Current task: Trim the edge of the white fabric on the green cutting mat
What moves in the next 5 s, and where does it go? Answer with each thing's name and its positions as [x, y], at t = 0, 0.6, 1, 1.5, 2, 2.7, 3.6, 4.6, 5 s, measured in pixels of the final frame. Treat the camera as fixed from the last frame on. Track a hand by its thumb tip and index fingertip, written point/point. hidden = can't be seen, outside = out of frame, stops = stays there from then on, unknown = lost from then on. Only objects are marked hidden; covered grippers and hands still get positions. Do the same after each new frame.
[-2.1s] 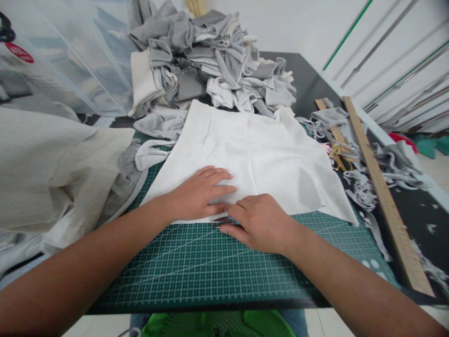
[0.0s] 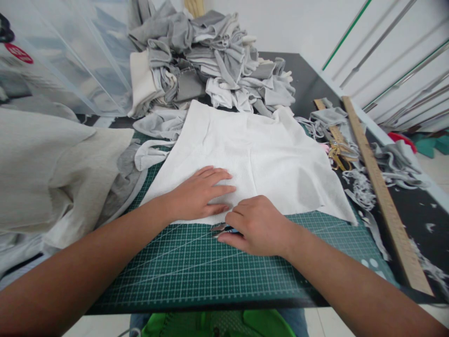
blue thread snips: [225, 227] [224, 227] [222, 228] [223, 228] [232, 217] [231, 220] [231, 219] [229, 226] [232, 220]
right hand: [221, 239]/[232, 226] [219, 238]/[230, 225] [217, 238]/[227, 225] [218, 239]/[230, 227] [228, 225]/[235, 213] [226, 228]/[234, 216] [227, 228]/[236, 216] [223, 237]/[232, 223] [227, 227]/[236, 216]

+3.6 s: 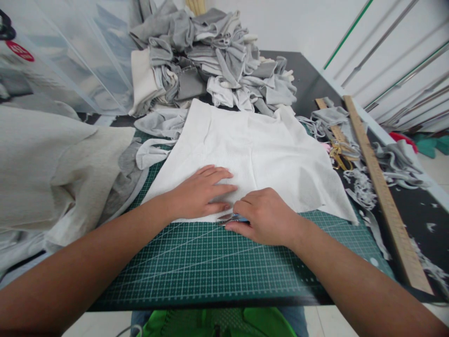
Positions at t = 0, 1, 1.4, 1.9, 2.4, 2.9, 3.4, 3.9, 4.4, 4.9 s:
right hand: [229, 227]/[237, 215] [224, 235]/[233, 221] [229, 226]/[237, 215] [230, 225]/[239, 215] [231, 227]/[243, 218] [234, 222]/[246, 216] [234, 223]/[247, 217] [233, 223]/[246, 217] [233, 221]/[244, 214] [233, 223]/[243, 212]

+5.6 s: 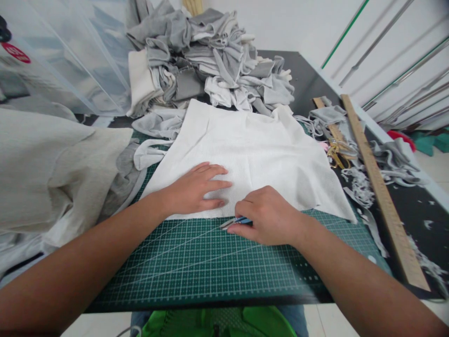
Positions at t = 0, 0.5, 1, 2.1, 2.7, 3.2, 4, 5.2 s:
blue thread snips: [236, 221] [239, 214] [240, 213] [239, 217] [241, 212] [241, 211] [239, 211] [235, 215]
left hand: [223, 204]/[231, 186] [224, 205]/[232, 186] [223, 205]/[232, 186] [223, 204]/[231, 186] [223, 204]/[232, 186] [211, 195]/[232, 187] unknown
right hand: [230, 230]/[241, 219] [235, 221]/[244, 212] [235, 220]/[245, 212] [235, 222]/[247, 215] [237, 219]/[247, 211] [237, 219]/[246, 210] [236, 217]/[244, 209] [229, 223]/[239, 214]

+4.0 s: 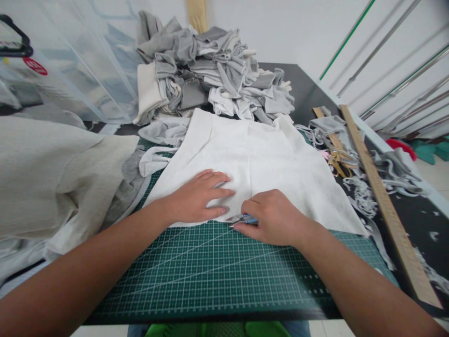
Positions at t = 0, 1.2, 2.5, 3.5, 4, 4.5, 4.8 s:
right hand: [239, 225]/[247, 217] [232, 232]/[241, 223] stops

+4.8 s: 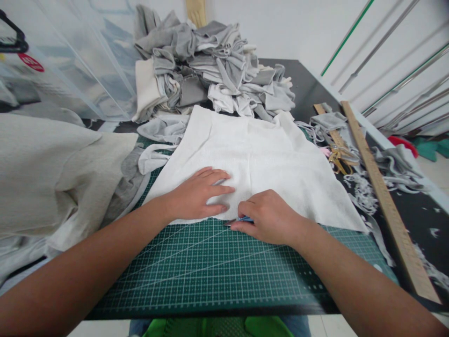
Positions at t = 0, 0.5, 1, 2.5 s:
blue thread snips: [239, 220] [239, 221] [239, 222] [246, 214]
left hand: [225, 209]/[234, 191] [225, 209]/[235, 191] [224, 208]/[235, 191] [217, 205]/[228, 202]
right hand: [233, 226]/[243, 219] [232, 229]/[242, 219] [233, 231]/[242, 220] [240, 220]/[251, 213]

